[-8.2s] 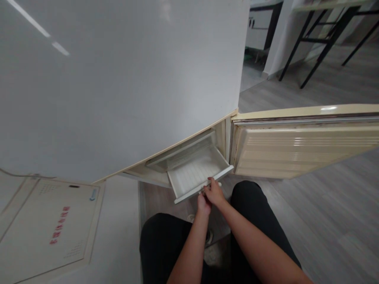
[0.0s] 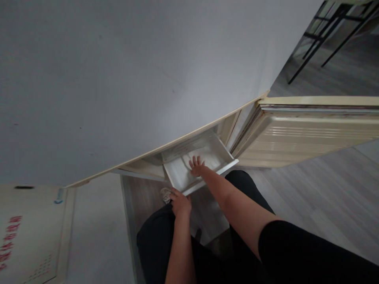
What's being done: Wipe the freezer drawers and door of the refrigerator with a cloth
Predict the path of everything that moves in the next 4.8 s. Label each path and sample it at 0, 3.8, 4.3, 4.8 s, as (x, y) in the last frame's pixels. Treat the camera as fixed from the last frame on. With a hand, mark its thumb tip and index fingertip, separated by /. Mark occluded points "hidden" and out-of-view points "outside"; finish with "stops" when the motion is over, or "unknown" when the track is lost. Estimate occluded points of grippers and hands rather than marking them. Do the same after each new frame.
white cloth: (197, 166) (186, 188) (230, 163) (191, 183)
right hand: (188, 176)/(184, 167) (201, 198)/(193, 190) (222, 179)/(218, 167) (189, 208)/(182, 198)

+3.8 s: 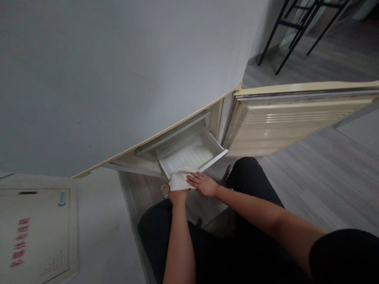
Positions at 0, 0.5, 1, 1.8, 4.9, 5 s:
white cloth: (181, 181) (219, 153) (185, 175) (227, 152) hidden hidden
right hand: (195, 188)/(187, 182) (213, 169)/(209, 159) (185, 198)/(178, 189) (220, 161)/(220, 157) unknown

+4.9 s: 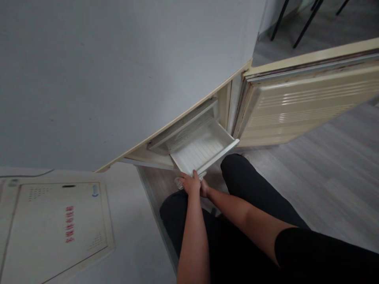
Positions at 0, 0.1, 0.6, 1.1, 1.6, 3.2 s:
white cloth: hidden hidden hidden (238, 140) (227, 145) hidden

